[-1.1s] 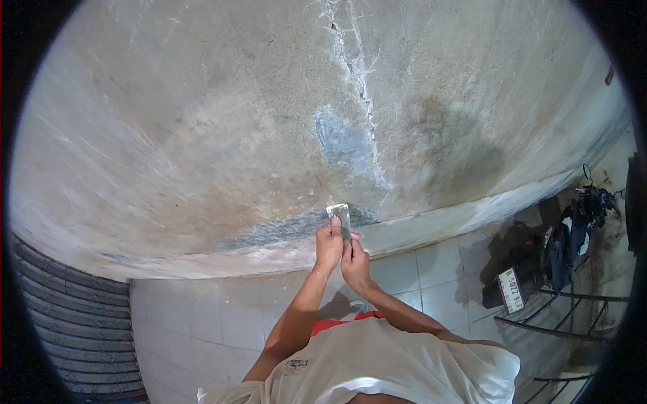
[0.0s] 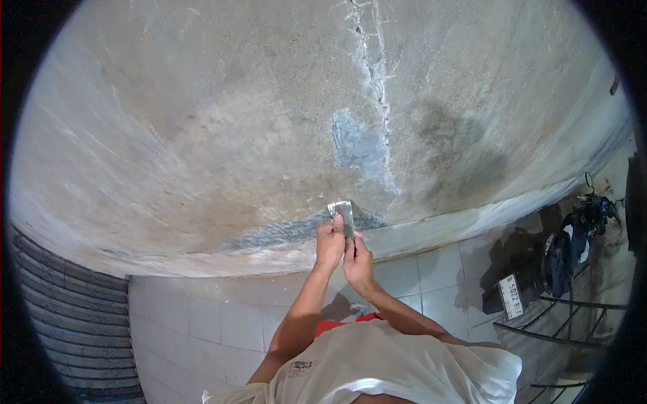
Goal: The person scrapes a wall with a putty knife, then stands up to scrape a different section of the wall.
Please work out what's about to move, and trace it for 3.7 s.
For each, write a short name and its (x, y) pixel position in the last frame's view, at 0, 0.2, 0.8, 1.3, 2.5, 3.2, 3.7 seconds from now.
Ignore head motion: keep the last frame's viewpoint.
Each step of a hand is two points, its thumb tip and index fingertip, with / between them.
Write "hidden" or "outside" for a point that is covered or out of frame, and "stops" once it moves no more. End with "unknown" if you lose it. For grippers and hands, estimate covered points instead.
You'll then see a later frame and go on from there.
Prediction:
left hand: (338, 213)/(355, 230) (340, 213)/(354, 232) (338, 215)/(353, 234) (335, 214)/(351, 231) (329, 215)/(346, 234) (330, 217)/(346, 237) (326, 216)/(342, 232)

